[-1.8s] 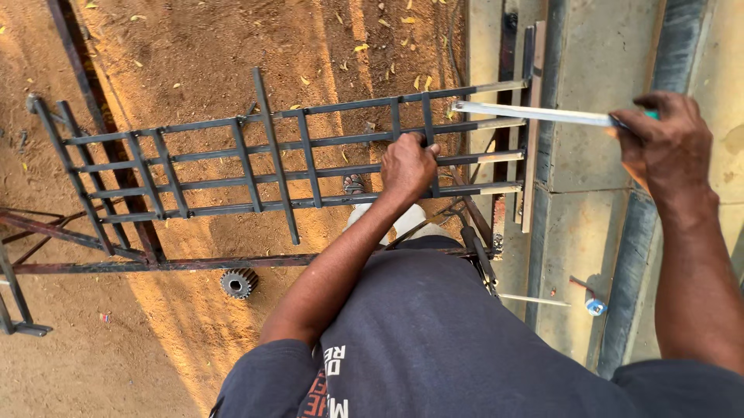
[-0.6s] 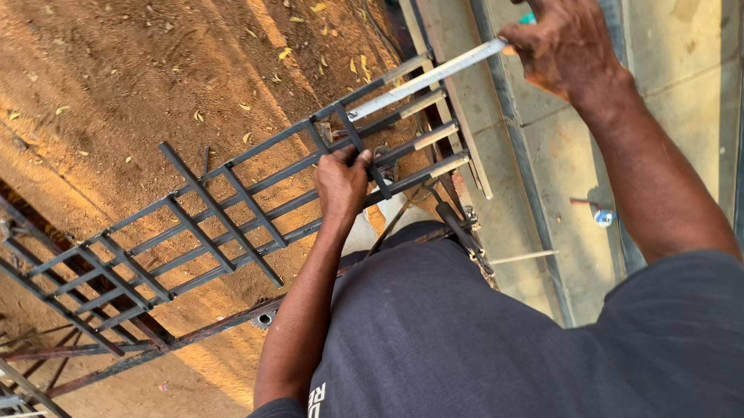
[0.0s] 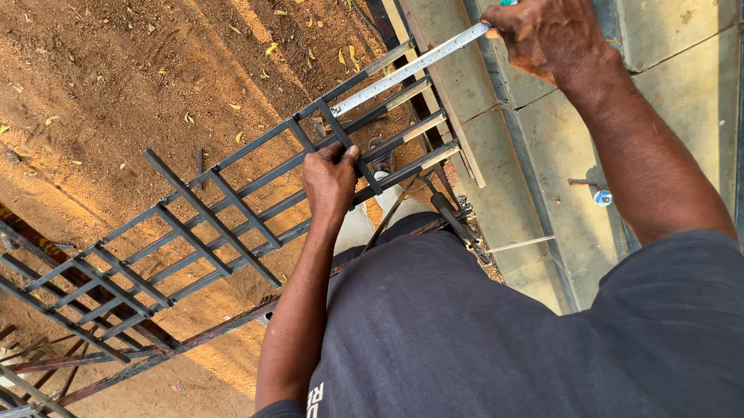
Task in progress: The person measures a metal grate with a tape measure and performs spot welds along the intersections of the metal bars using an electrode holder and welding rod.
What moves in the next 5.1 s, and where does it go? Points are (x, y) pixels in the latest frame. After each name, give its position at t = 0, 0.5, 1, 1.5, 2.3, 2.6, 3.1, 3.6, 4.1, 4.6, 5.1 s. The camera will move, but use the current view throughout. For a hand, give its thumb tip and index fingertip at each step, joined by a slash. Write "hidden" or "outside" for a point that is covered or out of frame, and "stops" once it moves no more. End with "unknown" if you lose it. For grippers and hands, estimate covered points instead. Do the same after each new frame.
white and teal tape measure: (507, 9) (555, 62) (545, 80) (541, 84) (537, 87) (541, 83) outside outside (520, 1) (513, 6) (512, 5)
short dark metal crossbar: (350, 146) (358, 136) (354, 129) (354, 133) (353, 133) (354, 134) (359, 138) (360, 144) stops
left hand: (353, 149)/(348, 146) (362, 136)/(353, 134) (360, 131)/(353, 128) (358, 133)/(354, 131) (356, 133)/(355, 135) (357, 135)/(353, 135) (362, 141)/(353, 137) (364, 148)/(358, 148) (361, 150)/(356, 147) (358, 152)/(354, 144) (357, 151)/(351, 143)
right hand: (507, 20)/(505, 29) (545, 78)/(533, 78) (538, 100)/(525, 96) (536, 101)/(524, 99) (534, 108)/(518, 99) (534, 104)/(521, 96) (529, 3)/(516, 9) (519, 6)/(510, 19) (507, 13)/(502, 22) (505, 19)/(500, 27) (500, 18)/(498, 23)

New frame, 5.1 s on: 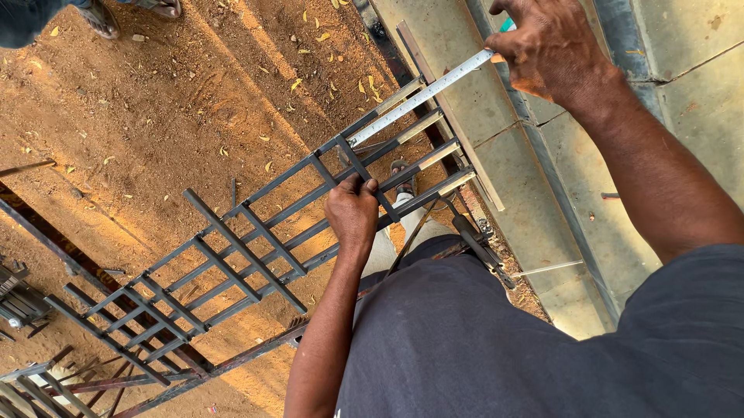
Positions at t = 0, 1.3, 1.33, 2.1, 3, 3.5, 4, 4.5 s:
white and teal tape measure: (509, 34) (543, 106) (543, 106) (537, 110) (534, 106) (534, 105) (567, 78) (456, 157)
short dark metal crossbar: (369, 179) (367, 168) (367, 168) (358, 169) (357, 166) (357, 165) (367, 156) (385, 123)
left hand: (370, 182)/(364, 175) (368, 168)/(364, 166) (368, 168)/(364, 166) (359, 170)/(355, 167) (355, 167)/(351, 164) (358, 167)/(354, 164) (373, 156)/(362, 154) (376, 128)/(382, 138)
right hand: (499, 47)/(497, 52) (540, 118)/(525, 116) (541, 119)/(525, 116) (530, 120)/(515, 120) (528, 110)/(513, 115) (531, 111)/(515, 114) (557, 87)/(546, 80) (475, 113)/(469, 93)

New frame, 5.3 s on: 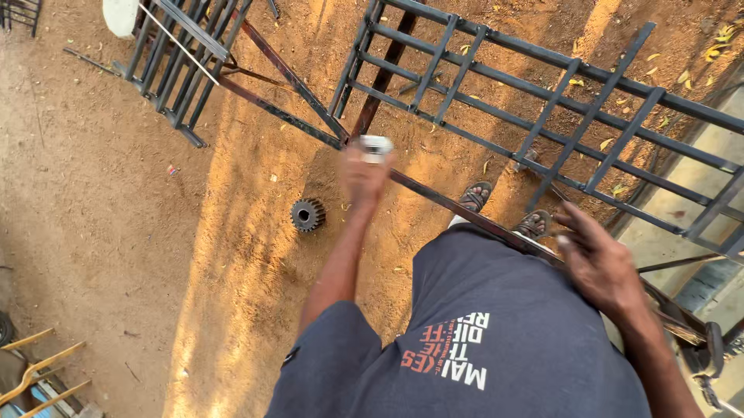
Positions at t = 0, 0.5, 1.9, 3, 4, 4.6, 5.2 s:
white and teal tape measure: (373, 149) (357, 147) (328, 139) stops
black electrode holder with welding rod: (709, 354) (709, 354) outside outside outside outside outside
short dark metal crossbar: (721, 203) (721, 203) (707, 186) (665, 188) (659, 181) (656, 179) (653, 179)
left hand: (395, 153)/(372, 142) (378, 143)/(358, 135) (682, 199)/(721, 160) (663, 183)/(663, 172) (647, 198)/(646, 190) (651, 189)/(645, 183) (651, 195)/(641, 188)
right hand: (563, 244)/(568, 204) (598, 338)/(595, 337) outside (736, 245)/outside (675, 239)/outside (670, 238)/outside (668, 237)/outside

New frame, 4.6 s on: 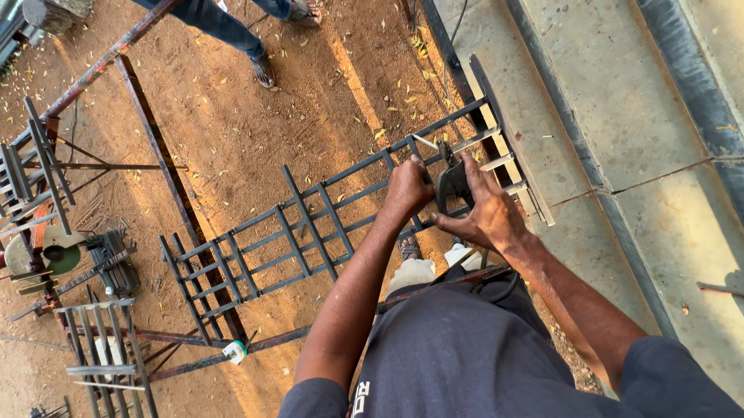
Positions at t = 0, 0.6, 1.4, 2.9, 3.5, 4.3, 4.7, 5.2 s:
black electrode holder with welding rod: (455, 180) (455, 179) (456, 179) (456, 177) (558, 224) (447, 289) stops
short dark metal crossbar: (425, 174) (423, 176) (423, 175) (423, 173) (434, 171) stops
left hand: (431, 181)/(424, 181) (434, 184)/(426, 186) (436, 187)/(425, 183) (436, 185)/(422, 186) (436, 175)/(427, 173) (441, 158)/(440, 152) (442, 171)/(435, 155) (437, 151)/(439, 149)
right hand: (438, 220)/(467, 150) (437, 220)/(470, 151) (436, 219)/(468, 150) (438, 216)/(468, 149) (530, 222)/(569, 189) (437, 292)/(460, 275) stops

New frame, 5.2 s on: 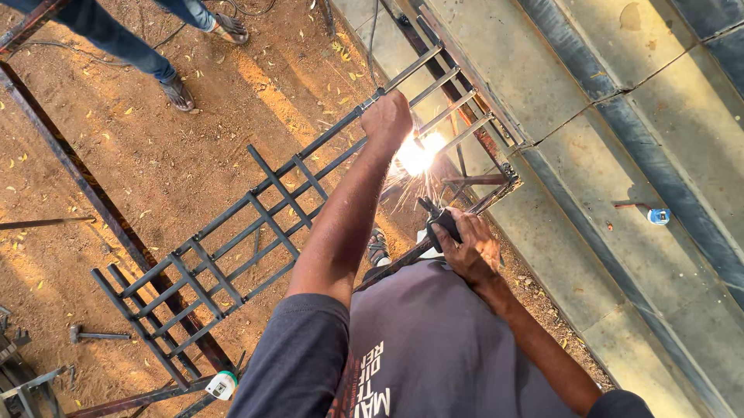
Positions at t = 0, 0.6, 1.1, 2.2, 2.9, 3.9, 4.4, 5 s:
black electrode holder with welding rod: (442, 225) (441, 223) (442, 222) (483, 209) (447, 210) (440, 127) (458, 147) (471, 129)
left hand: (401, 109)/(401, 108) (399, 101)/(399, 104) (405, 103)/(405, 105) (399, 154)/(391, 168) (441, 225)/(449, 239) (437, 196)/(430, 188) (399, 230)/(393, 232) (482, 241)/(474, 229)
right hand: (436, 229)/(451, 208) (435, 225)/(447, 207) (435, 224)/(451, 206) (481, 207)/(487, 198) (464, 211)/(443, 204) (440, 148)/(444, 108) (455, 149)/(457, 125) (494, 114)/(462, 143)

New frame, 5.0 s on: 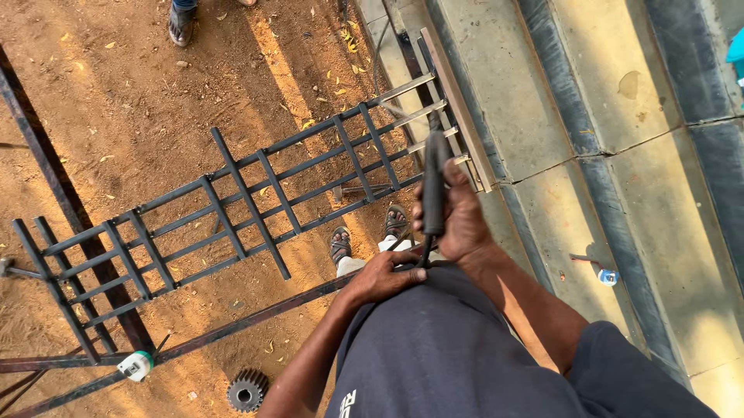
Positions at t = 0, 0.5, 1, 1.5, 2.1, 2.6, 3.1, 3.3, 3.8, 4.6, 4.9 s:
black electrode holder with welding rod: (436, 172) (566, 138) (420, 184) (396, 163) (369, 207) (371, 205) (369, 205) (371, 206) (370, 205) (373, 205) (390, 194)
left hand: (426, 278)/(424, 263) (423, 259)/(418, 256) (374, 280)/(363, 282) (393, 289)/(385, 270) (365, 236)/(372, 224) (370, 229)/(377, 220) (373, 229)/(379, 218) (376, 229)/(378, 219) (374, 228)/(381, 215) (376, 230)/(385, 221) (392, 230)/(398, 216)
right hand: (459, 166)/(426, 182) (622, 127)/(551, 130) (400, 229)/(435, 162) (397, 198)/(411, 151) (391, 233)/(379, 203) (390, 229)/(376, 200) (390, 226)/(376, 199) (390, 228)/(377, 201) (388, 227)/(375, 200) (393, 229)/(379, 197) (411, 219)/(410, 191)

